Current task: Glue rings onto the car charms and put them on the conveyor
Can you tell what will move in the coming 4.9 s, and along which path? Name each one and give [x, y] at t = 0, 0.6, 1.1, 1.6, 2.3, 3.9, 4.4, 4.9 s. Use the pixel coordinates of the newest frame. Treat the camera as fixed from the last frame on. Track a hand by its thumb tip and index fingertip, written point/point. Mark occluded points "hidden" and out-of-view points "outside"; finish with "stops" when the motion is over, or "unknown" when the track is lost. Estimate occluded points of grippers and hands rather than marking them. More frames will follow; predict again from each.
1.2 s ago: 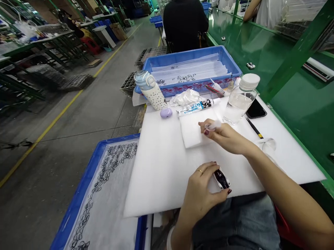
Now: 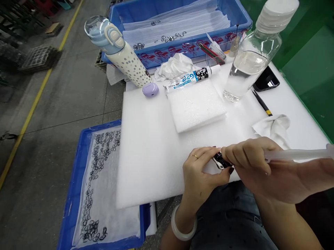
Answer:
clear glue syringe: [277, 155] [238, 117] [215, 94] stops
white wiping cloth: [273, 129] [273, 129] [273, 129] [276, 136] [241, 221] hidden [284, 24] outside
black and white car charm: [222, 161] [223, 161] [220, 165] [217, 156] hidden [216, 153] stops
clear bottle with white cap: [254, 56] [254, 56] [254, 56] [254, 56] [254, 56] hidden [252, 72] [265, 62]
left hand: [226, 166]/[223, 154] [227, 165]/[223, 152] [221, 172]/[223, 154] [218, 165]/[218, 148] [302, 198]/[268, 190] [131, 146]/[132, 147] unknown

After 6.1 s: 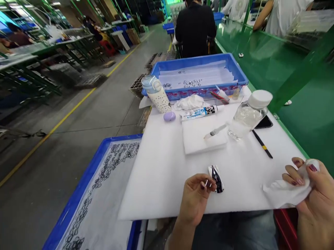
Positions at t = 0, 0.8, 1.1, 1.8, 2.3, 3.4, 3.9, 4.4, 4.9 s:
white wiping cloth: [290, 189] [223, 182] [236, 176] [229, 178] [228, 181] [230, 180] [229, 178] [245, 160] [249, 162]
small thin black ring: [207, 185] [207, 186] [209, 185] [217, 182] [216, 179] [216, 179] [218, 181] [218, 182] [216, 179]
left hand: [206, 183]/[210, 180] [208, 186]/[209, 184] [209, 185]/[209, 182] [216, 184]/[218, 179] [215, 185]/[214, 172] [217, 190]/[216, 165] [219, 189]/[219, 166] [215, 183]/[214, 172] [215, 182]/[214, 171]
right hand: [302, 167]/[310, 173] [221, 186]/[214, 183] [236, 179]/[232, 177] [229, 177]/[226, 177] [225, 179]/[222, 182] [227, 178]/[223, 180] [223, 180]/[225, 179] [238, 171]/[236, 159] [227, 186]/[225, 181]

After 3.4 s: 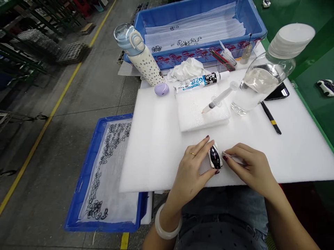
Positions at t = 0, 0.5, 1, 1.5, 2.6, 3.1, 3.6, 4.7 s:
clear glue syringe: [219, 99] [219, 99] [219, 99] [219, 99] [219, 99] [219, 99] [207, 113] [283, 166]
white wiping cloth: [230, 157] [229, 155] [249, 137] [253, 138] stops
black and white car charm: [215, 156] [216, 158] [215, 160] [212, 158] outside outside outside hidden
black and white car charm: [327, 87] [327, 87] [327, 87] [327, 87] outside [214, 168] [223, 166] [226, 164]
left hand: [216, 167]/[216, 143] [218, 165]/[218, 144] [213, 161]/[213, 150] [214, 159]/[213, 148] [213, 164]/[214, 154] unknown
right hand: [227, 156]/[223, 158] [223, 157]/[224, 156] [241, 148]/[240, 136] [227, 164]/[225, 159] outside [214, 157]/[207, 159] [197, 120]/[199, 116] unknown

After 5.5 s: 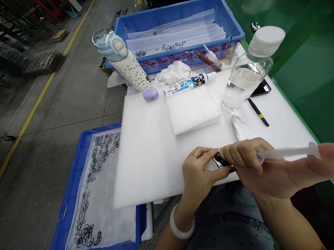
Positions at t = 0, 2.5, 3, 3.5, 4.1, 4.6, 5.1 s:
clear glue syringe: [264, 155] [207, 102] stops
white wiping cloth: [242, 128] hidden [267, 45] [289, 84] [239, 138] [206, 166] [278, 155]
clear bottle with white cap: [249, 72] [249, 72] [247, 80] [267, 74] [242, 68] stops
small thin black ring: hidden hidden hidden hidden [202, 170] [202, 174] [217, 160]
left hand: [231, 166]/[221, 155] [95, 141]/[99, 142] [141, 165]/[157, 162] [150, 158]/[159, 159] [201, 169]/[203, 162] [204, 173]/[201, 168] [214, 163]/[217, 158]

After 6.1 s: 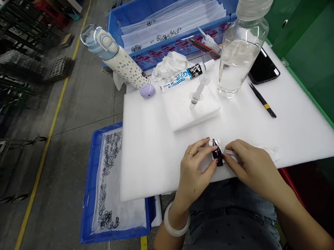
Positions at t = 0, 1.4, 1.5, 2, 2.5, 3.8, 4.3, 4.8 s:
white wiping cloth: [248, 153] [242, 158] [246, 157] [239, 148] [265, 134] [274, 139] stops
black and white car charm: [217, 153] [219, 161] [220, 160] [220, 161] [221, 160] outside outside outside
black and white car charm: [282, 12] [282, 12] [282, 12] [282, 12] [282, 12] [282, 12] [311, 62] [262, 113]
small thin black ring: [217, 153] [220, 161] [221, 159] [220, 160] [222, 159] hidden hidden hidden
right hand: [225, 153]/[228, 155] [235, 155]/[232, 154] [243, 157]/[238, 156] [240, 149]/[236, 147] [253, 148]/[253, 140] outside outside [299, 115]/[313, 91]

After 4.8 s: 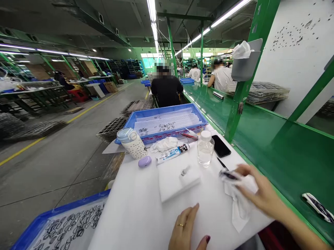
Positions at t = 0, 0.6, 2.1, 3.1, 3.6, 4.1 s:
clear glue syringe: [185, 171] [186, 170] [219, 209] [216, 210] [227, 216] hidden
black and white car charm: [231, 176] [199, 237] [199, 228] stops
right hand: [240, 180]/[238, 166] [185, 178]/[181, 176] [237, 195]/[219, 224] [229, 200]/[219, 224] [237, 208]/[225, 234] unknown

